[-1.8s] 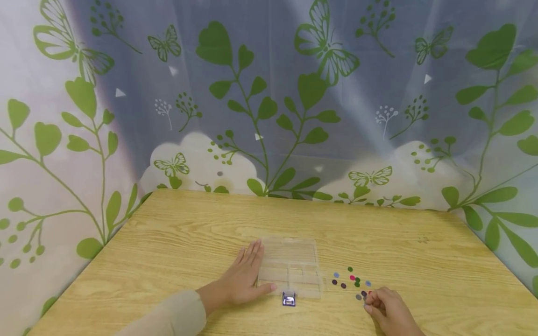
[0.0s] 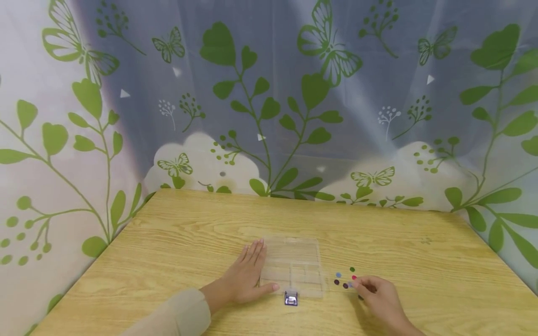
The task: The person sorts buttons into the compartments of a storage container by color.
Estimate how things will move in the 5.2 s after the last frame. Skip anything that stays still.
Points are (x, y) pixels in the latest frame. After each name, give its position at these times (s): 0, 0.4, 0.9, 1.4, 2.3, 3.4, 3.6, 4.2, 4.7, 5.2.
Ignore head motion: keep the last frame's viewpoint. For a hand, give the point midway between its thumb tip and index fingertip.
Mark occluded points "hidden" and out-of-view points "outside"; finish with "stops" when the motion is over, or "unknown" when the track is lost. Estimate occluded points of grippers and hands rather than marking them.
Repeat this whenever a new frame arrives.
light blue button: (351, 285) (342, 279) (328, 272) (318, 267) (296, 260) (278, 265) (277, 269) (275, 273) stops
right hand: (349, 278) (340, 273) (326, 266) (316, 261) (298, 256) (279, 261) (278, 263) (282, 256) (291, 251) (301, 251)

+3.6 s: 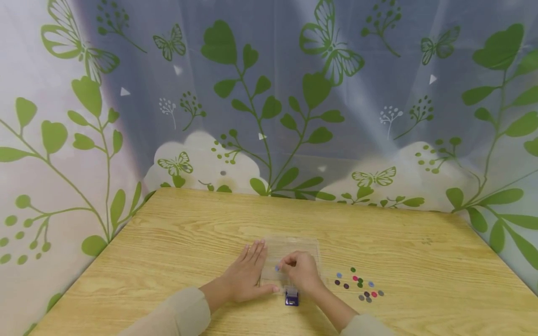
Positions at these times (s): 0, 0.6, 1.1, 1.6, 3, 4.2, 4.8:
right hand: (278, 263) (283, 256) (291, 251) (302, 251) (335, 264) (335, 269) (335, 270)

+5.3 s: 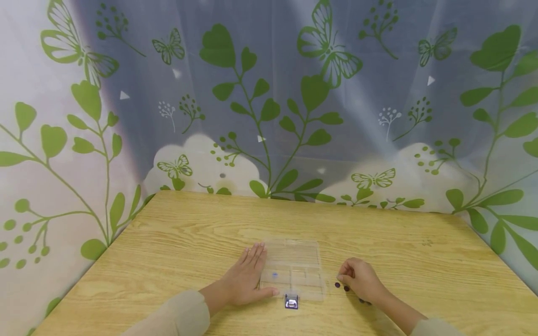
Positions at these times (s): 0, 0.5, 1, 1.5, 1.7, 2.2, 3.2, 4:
light blue button: (339, 277) (339, 275) (338, 273) (336, 270) (335, 267) (327, 263) (306, 258) (287, 260)
right hand: (336, 272) (338, 270) (338, 267) (336, 266) (334, 263) (327, 260) (308, 255) (290, 256)

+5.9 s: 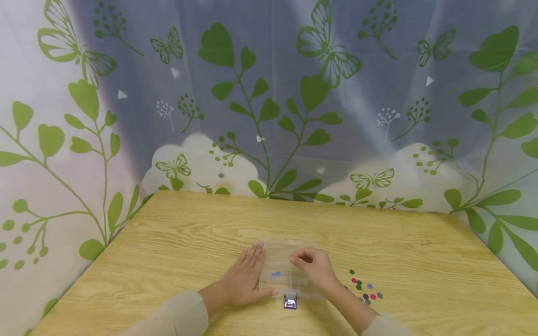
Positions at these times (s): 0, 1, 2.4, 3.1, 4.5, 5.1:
right hand: (289, 254) (313, 257) (348, 263) (362, 269) (363, 279) (363, 280)

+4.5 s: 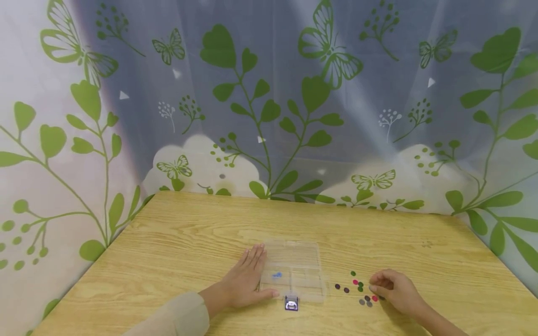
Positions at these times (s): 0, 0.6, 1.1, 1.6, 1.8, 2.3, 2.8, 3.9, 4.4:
light blue button: (371, 287) (371, 287) (371, 287) (371, 285) (370, 282) (369, 279) (365, 275) (350, 271) (342, 269)
right hand: (364, 281) (364, 281) (364, 281) (365, 277) (366, 277) (366, 274) (362, 271) (347, 267) (340, 265)

